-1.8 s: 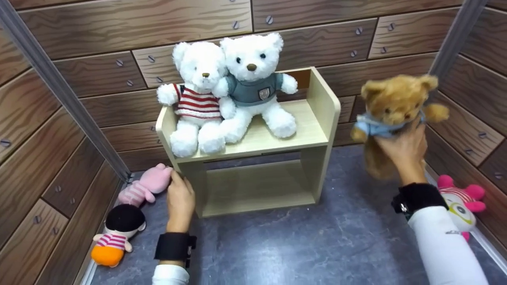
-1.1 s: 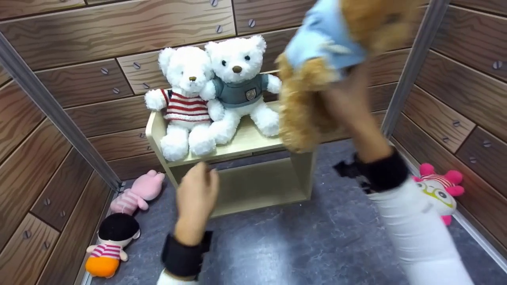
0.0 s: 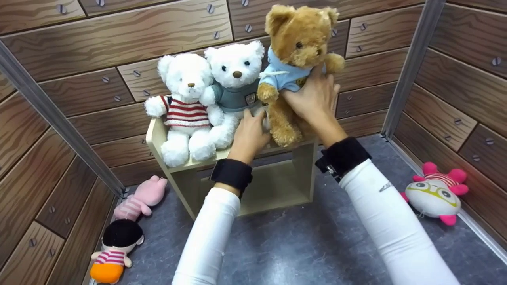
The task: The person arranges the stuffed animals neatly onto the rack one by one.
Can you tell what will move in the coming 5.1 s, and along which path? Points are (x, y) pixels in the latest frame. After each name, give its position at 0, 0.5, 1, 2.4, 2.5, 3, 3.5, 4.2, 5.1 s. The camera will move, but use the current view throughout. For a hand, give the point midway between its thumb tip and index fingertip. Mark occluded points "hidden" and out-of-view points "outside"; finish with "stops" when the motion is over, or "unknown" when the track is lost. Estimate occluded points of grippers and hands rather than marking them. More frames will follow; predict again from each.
brown teddy bear in light blue shirt: (295, 71) (294, 74) (296, 75) (282, 75) (282, 75) stops
left hand: (272, 129) (271, 125) (272, 112) (269, 121) (271, 129) (264, 130) (249, 136) (224, 138) (219, 143)
right hand: (304, 74) (306, 76) (306, 79) (294, 80) (295, 81) (291, 85) (279, 110) (262, 126) (261, 130)

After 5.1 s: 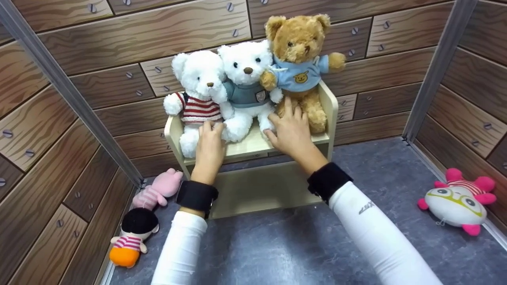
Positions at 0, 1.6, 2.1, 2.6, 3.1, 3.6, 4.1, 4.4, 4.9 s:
white and pink plush with yellow glasses: (457, 202) (457, 202) (457, 202) (438, 204) (420, 206) (388, 205) (345, 206) (282, 194) (228, 177)
left hand: (232, 139) (237, 158) (189, 171) (201, 183) stops
right hand: (273, 128) (307, 154) unknown

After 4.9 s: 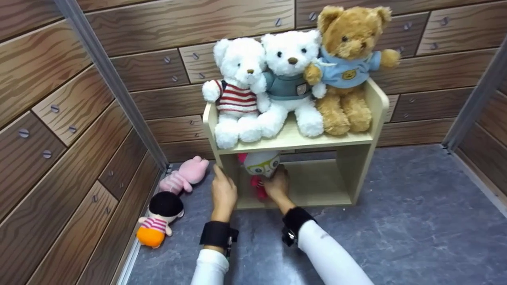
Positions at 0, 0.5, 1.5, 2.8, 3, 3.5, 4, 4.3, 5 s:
white and pink plush with yellow glasses: (261, 169) (252, 165) (251, 165) (252, 165) (251, 165) (253, 165) stops
left hand: (231, 174) (230, 174) (230, 174) (230, 174) (230, 174) (230, 174) (230, 174) (213, 192) (170, 231)
right hand: (275, 175) (264, 168) (261, 170) (266, 169) (265, 168) (266, 169) (268, 169) (270, 170) (288, 176)

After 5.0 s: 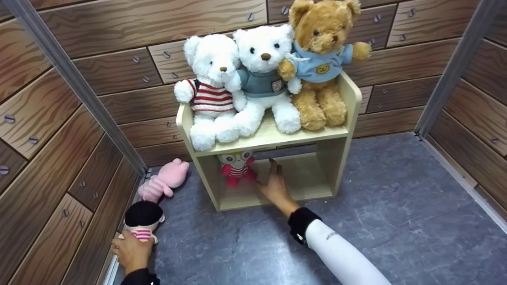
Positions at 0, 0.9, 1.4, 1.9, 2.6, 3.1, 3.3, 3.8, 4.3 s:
black-haired boy doll in orange shorts: (142, 226) (262, 226) (306, 220) (298, 187) (279, 158) (277, 156) (275, 156) (273, 158) (273, 160)
left hand: (152, 238) (261, 236) (300, 224) (300, 192) (282, 159) (281, 158) (279, 159) (275, 162) (275, 163)
right hand: (270, 173) (276, 212) (312, 209) (324, 189) (347, 170) stops

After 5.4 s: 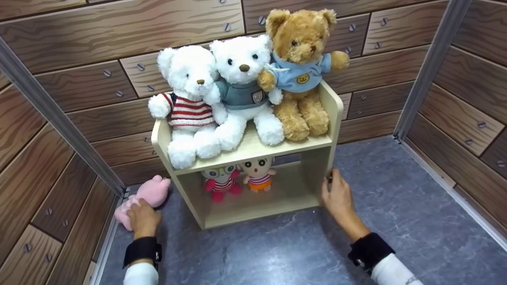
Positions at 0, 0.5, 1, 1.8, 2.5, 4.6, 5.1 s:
pink frog plush in striped shirt: hidden hidden (156, 212) (170, 242) (187, 243) hidden (293, 162)

